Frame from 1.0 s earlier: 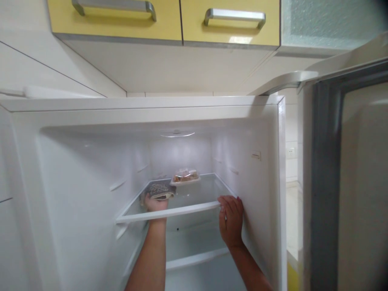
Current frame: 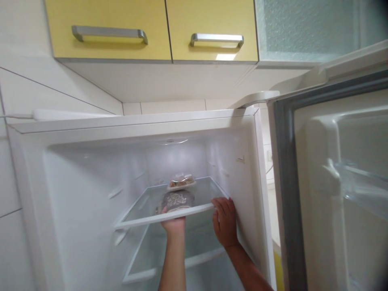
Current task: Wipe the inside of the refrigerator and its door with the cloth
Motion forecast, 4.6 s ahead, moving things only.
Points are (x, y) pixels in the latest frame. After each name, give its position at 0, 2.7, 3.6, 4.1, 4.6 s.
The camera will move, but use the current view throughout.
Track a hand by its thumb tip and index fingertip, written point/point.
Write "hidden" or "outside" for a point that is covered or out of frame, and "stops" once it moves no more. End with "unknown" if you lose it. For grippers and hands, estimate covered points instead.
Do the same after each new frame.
gray-purple patterned cloth with cream trim: (178, 201) (145, 226) (189, 199) (207, 189) (209, 202)
left hand: (168, 205)/(170, 195) (132, 230)/(136, 217) unknown

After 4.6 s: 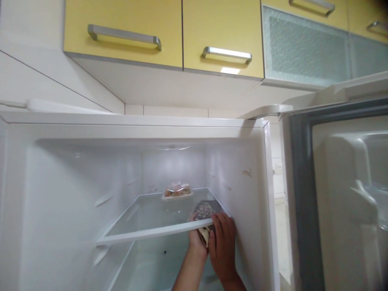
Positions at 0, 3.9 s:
gray-purple patterned cloth with cream trim: (207, 217) (143, 198)
left hand: (199, 214)/(206, 208) (160, 205)/(158, 199)
right hand: (213, 233)/(212, 217) (219, 240)/(212, 218)

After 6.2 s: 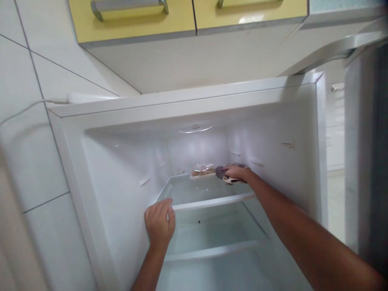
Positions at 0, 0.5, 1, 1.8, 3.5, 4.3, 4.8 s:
gray-purple patterned cloth with cream trim: (232, 172) (228, 169) (238, 176) (189, 201) (238, 179) (176, 194) (178, 196)
left hand: (169, 208)/(173, 201) (169, 209)/(173, 202) (169, 209)/(172, 202) (169, 212)/(167, 195) (168, 211)/(171, 201) (165, 213)/(166, 193) (197, 211)/(183, 187)
right hand: (220, 174)/(220, 173) (216, 174)/(218, 171) (222, 183)/(223, 181) (172, 206)/(173, 197) (219, 183)/(222, 180) (162, 204)/(160, 201) (219, 182)/(215, 175)

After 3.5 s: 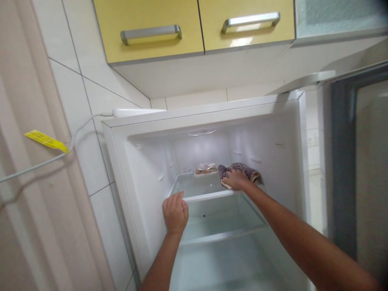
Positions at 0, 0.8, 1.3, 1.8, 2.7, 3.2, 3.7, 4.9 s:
gray-purple patterned cloth with cream trim: (239, 174) (187, 188) (189, 189) (189, 185) (189, 178) (191, 201) (153, 189) hidden
left hand: (182, 201)/(183, 193) (180, 202)/(180, 186) (207, 201)/(192, 182) unknown
right hand: (223, 178)/(225, 176) (176, 196)/(174, 194) (224, 177)/(220, 172) (230, 177)/(227, 174) stops

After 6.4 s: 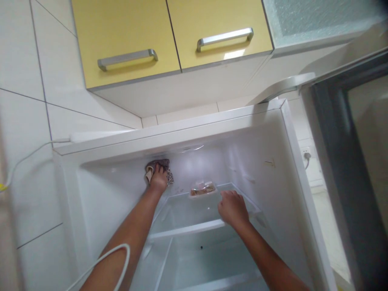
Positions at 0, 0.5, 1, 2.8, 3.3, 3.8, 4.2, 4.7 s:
gray-purple patterned cloth with cream trim: (158, 172) (142, 180) (113, 215) (169, 214) (169, 208) (170, 202) (182, 181) (174, 174)
left hand: (164, 182)/(166, 181) (155, 187)/(156, 187) (131, 232)/(143, 214) (167, 217)/(176, 202) unknown
right hand: (222, 202)/(221, 199) (223, 202)/(221, 201) (223, 203)/(221, 201) (223, 202)/(221, 199) (197, 199)/(196, 184) (163, 219)/(171, 185) (187, 176)/(188, 168) (164, 175)/(167, 168)

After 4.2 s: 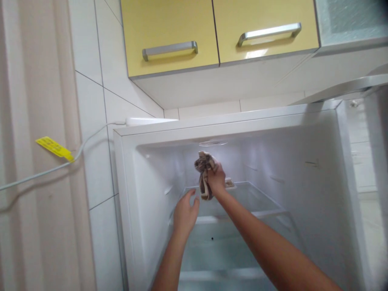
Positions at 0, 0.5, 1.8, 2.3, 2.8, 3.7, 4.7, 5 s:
gray-purple patterned cloth with cream trim: (206, 172) (194, 165) (199, 173) (216, 160) (219, 164) (224, 156) (259, 179) (265, 166)
left hand: (200, 196)/(199, 190) (195, 212)/(198, 209) (192, 214)/(196, 208) (192, 213)/(196, 208) (193, 213)/(196, 208) (193, 213)/(197, 209) (191, 213)/(194, 209) (192, 212)/(194, 211)
right hand: (211, 168)/(211, 160) (185, 165)/(187, 158) (193, 182)/(190, 181) (213, 164)/(210, 159) (210, 168)/(211, 157) (222, 160)/(217, 159) (249, 188)/(248, 193) (245, 174)/(245, 173)

